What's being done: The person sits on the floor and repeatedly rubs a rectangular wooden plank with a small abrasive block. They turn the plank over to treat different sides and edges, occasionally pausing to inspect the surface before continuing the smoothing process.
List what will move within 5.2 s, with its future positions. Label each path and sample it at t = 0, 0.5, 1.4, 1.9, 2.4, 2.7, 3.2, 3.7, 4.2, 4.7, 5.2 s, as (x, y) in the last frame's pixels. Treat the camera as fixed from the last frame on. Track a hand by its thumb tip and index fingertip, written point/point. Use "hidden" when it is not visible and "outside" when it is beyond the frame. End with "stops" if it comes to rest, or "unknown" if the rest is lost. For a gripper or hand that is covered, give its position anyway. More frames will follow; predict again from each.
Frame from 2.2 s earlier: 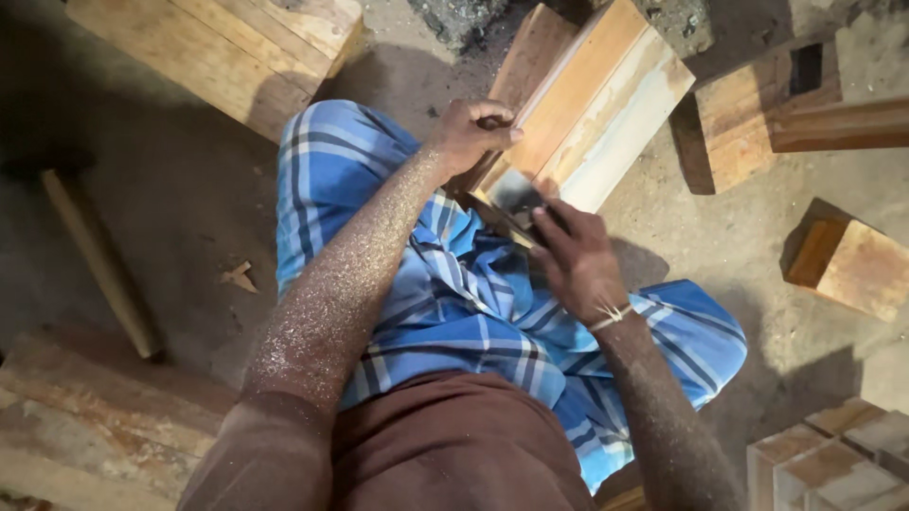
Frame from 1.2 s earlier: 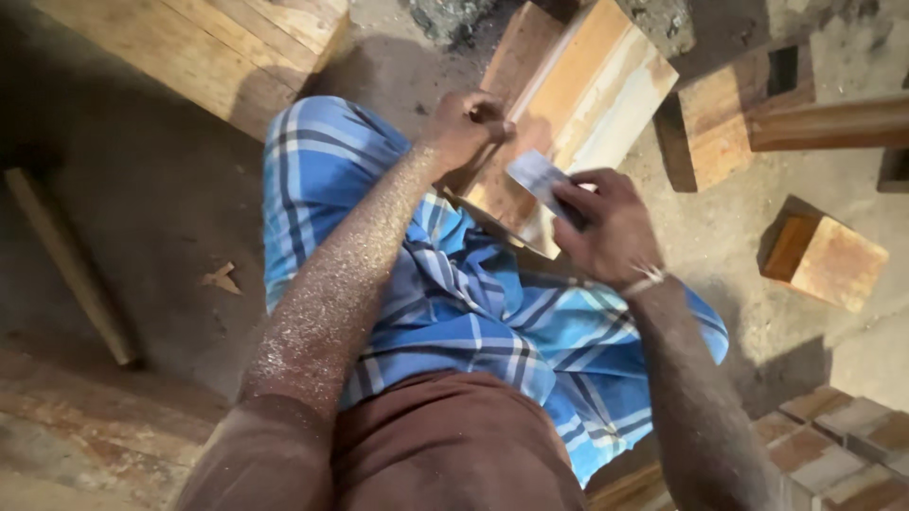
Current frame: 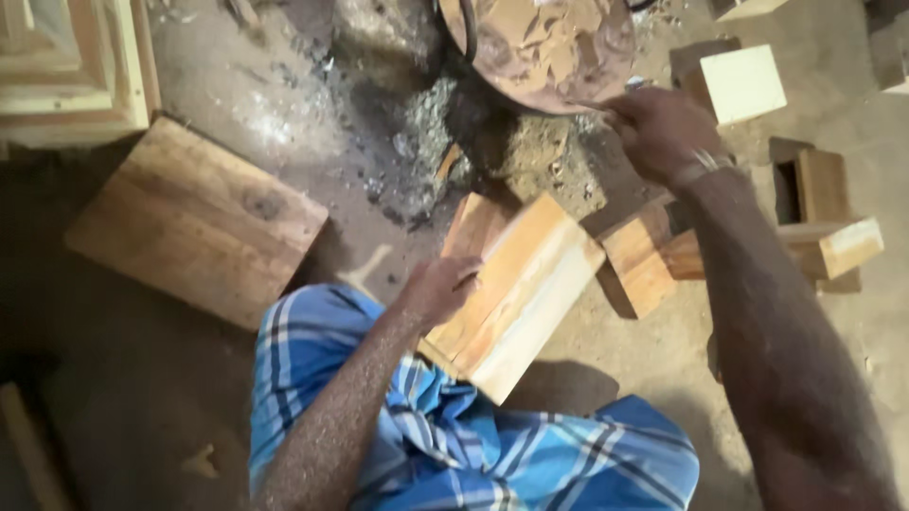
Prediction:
rectangular striped wooden plank: (511, 295) (514, 305) (520, 287) (510, 296) (511, 300) (512, 303) (511, 295) (515, 305) (483, 278) (499, 292) (515, 282)
small metal scraper with dark grip: (602, 108) (630, 120) (491, 356) (542, 291) (571, 274) (593, 265) (518, 314) (605, 279) (546, 287) (593, 84) (578, 235)
left hand: (478, 288)/(478, 268) (475, 286)/(470, 269) (435, 306)/(425, 302) (442, 311)/(431, 303) (439, 316)/(429, 303) (434, 318)/(425, 311) (434, 313)/(423, 308) (442, 314)/(438, 305) (464, 272)/(448, 236) (530, 310)/(480, 252) (518, 283)/(501, 249)
right hand: (610, 128)/(608, 128) (652, 112)/(644, 111) (503, 379)/(501, 351) (556, 339)/(549, 314) (589, 301)/(585, 277) (605, 288)/(600, 268) (503, 334)/(517, 328) (625, 303)/(616, 283) (553, 295)/(568, 271) (610, 94)/(597, 98) (579, 253)/(584, 220)

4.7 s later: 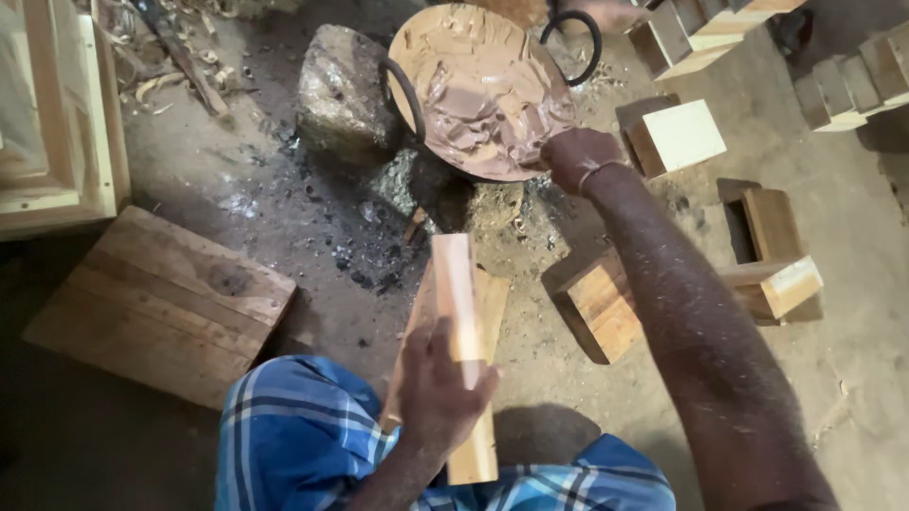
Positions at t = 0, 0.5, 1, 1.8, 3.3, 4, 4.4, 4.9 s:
rectangular striped wooden plank: (463, 355) (479, 343) (475, 341) (474, 337) (464, 326) (479, 323) (450, 343) (444, 338)
small metal scraper with dark grip: (540, 153) (536, 294) (492, 235) (532, 337) (503, 433) (586, 470) (536, 399) (537, 416)
left hand: (494, 371)/(443, 316) (481, 344)/(463, 311) (473, 339)/(458, 306) (464, 335)/(451, 304) (465, 317)/(442, 288) (465, 342)/(475, 280) (446, 354)/(467, 321) (439, 356)/(460, 310)
right hand: (555, 162)/(546, 164) (538, 312)/(540, 279) (508, 265)/(502, 243) (529, 368)/(534, 346) (522, 479)/(524, 451) (574, 494)/(580, 455) (530, 427)/(539, 398) (527, 419)/(536, 393)

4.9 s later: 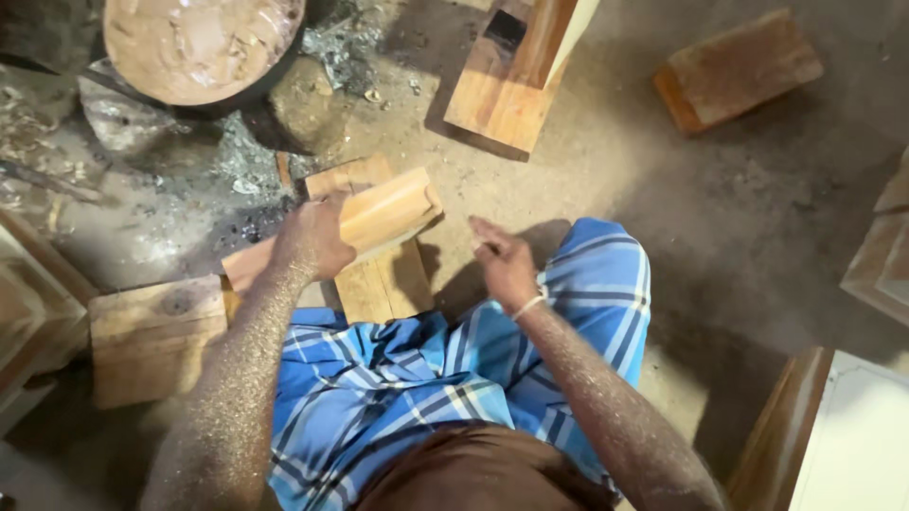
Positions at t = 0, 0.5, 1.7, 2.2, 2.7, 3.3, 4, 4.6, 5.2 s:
rectangular striped wooden plank: (341, 230) (344, 165) (262, 218) (345, 241) (344, 244) (340, 242) (343, 242) (345, 234) (346, 229)
small metal scraper with dark grip: (480, 236) (374, 128) (401, 210) (453, 213) (334, 142) (412, 278) (462, 317) (289, 35) (382, 114)
left hand: (344, 246)/(341, 199) (370, 218)/(323, 207) (274, 254)/(242, 192) (362, 250)/(376, 236) (315, 256)/(303, 219) (325, 272)/(300, 221) (314, 261)/(295, 216) (335, 183)/(273, 157) (428, 292)/(386, 290)
right hand: (469, 244)/(469, 218) (377, 199)/(378, 151) (418, 233)/(418, 230) (461, 216)/(448, 198) (360, 178)/(335, 156) (450, 308)/(422, 295) (499, 341)/(462, 322) (294, 37)/(297, 35) (386, 103)/(369, 96)

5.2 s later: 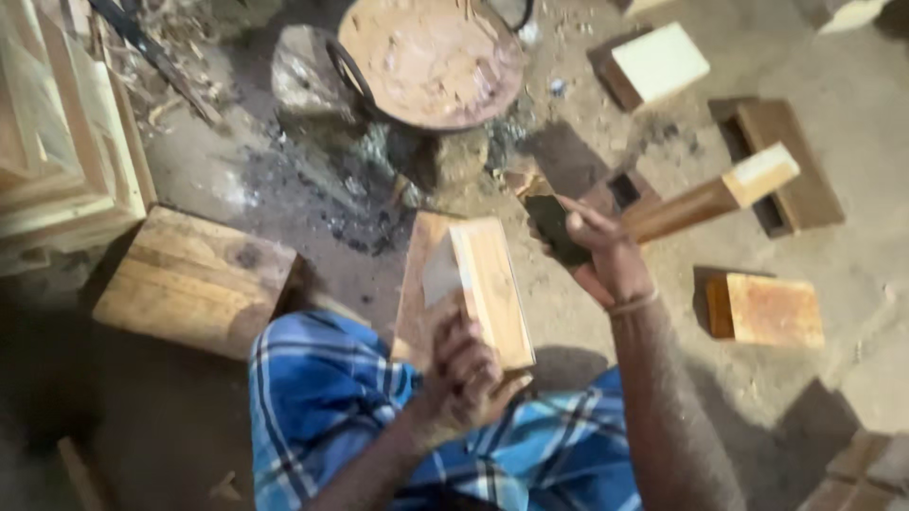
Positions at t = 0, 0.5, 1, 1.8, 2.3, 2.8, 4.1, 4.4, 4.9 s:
rectangular striped wooden plank: (480, 295) (483, 301) (479, 301) (480, 304) (487, 314) (487, 311) (460, 309) (454, 302) (452, 298)
small metal scraper with dark grip: (550, 220) (533, 221) (559, 376) (589, 328) (516, 235) (576, 398) (457, 125) (505, 174) (460, 195)
left hand: (522, 385)/(500, 369) (497, 395)/(462, 291) (482, 382)/(454, 287) (483, 343)/(519, 323) (459, 366)/(475, 319) (467, 388)/(463, 338) (483, 286)/(419, 240) (456, 263)/(416, 233) (424, 251)/(417, 232)
right hand: (563, 217)/(544, 200) (540, 271)/(530, 242) (595, 425)/(558, 387) (594, 359)/(593, 316) (539, 276)/(524, 250) (606, 450)/(586, 424) (462, 122)/(459, 122) (515, 197)/(507, 175) (479, 229)/(470, 210)

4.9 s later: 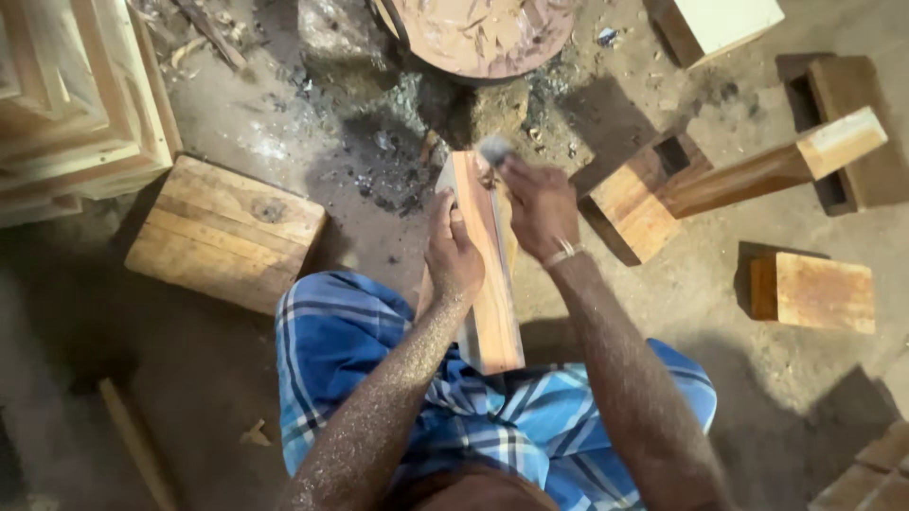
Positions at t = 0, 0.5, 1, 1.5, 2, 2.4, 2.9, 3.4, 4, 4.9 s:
rectangular striped wooden plank: (483, 263) (483, 253) (477, 243) (497, 238) (487, 263) (489, 265) (488, 259) (486, 258) (512, 234) (524, 241)
small metal scraper with dark grip: (497, 153) (529, 310) (523, 325) (612, 379) (532, 244) (502, 155) (540, 329) (528, 336) (610, 358) (564, 289)
left hand: (456, 212)/(449, 191) (455, 211)/(448, 193) (450, 200)/(443, 185) (507, 249)/(521, 191) (465, 310)/(491, 282) (449, 350)/(474, 301) (450, 338)/(473, 291) (507, 185)/(457, 123) (517, 302)/(500, 226) (533, 335)/(487, 243)
right hand: (515, 191)/(507, 170) (555, 363)/(537, 337) (558, 384)/(538, 352) (604, 411)/(613, 381) (531, 264)/(533, 231) (520, 188)/(508, 170) (555, 378)/(548, 359) (553, 390)/(541, 366) (593, 373)/(602, 339) (594, 335)/(575, 297)

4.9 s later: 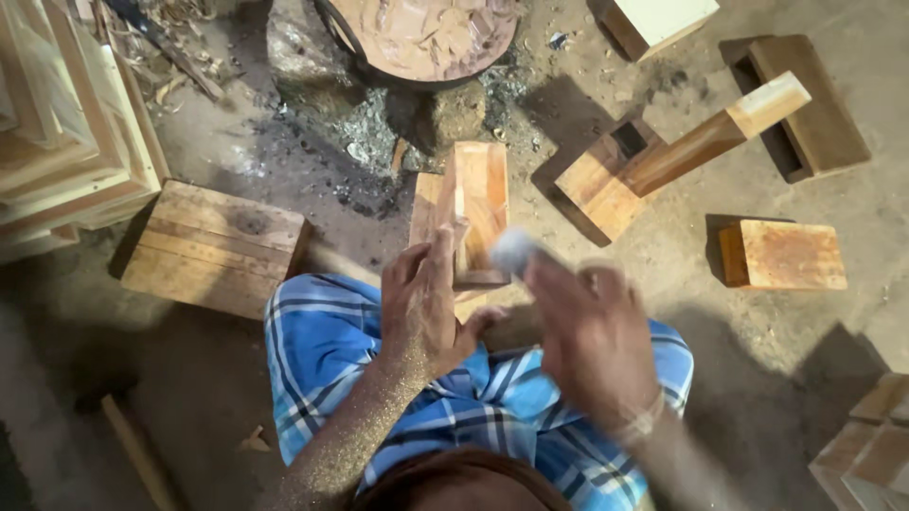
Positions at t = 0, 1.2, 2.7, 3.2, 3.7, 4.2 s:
rectangular striped wooden plank: (476, 216) (493, 232) (492, 229) (492, 228) (490, 231) (450, 241)
small metal scraper with dark grip: (517, 255) (550, 173) (590, 299) (547, 166) (547, 252) (528, 322)
left hand: (496, 303)/(442, 220) (450, 299)/(484, 255) (485, 307)/(491, 258) (486, 306)/(494, 261) (484, 308)/(492, 268) (442, 320)/(430, 280)
right hand: (548, 294)/(528, 262) (562, 216)/(553, 193) (605, 350)/(603, 321) (566, 216)/(553, 189) (602, 299)/(562, 264) (537, 358)/(541, 316)

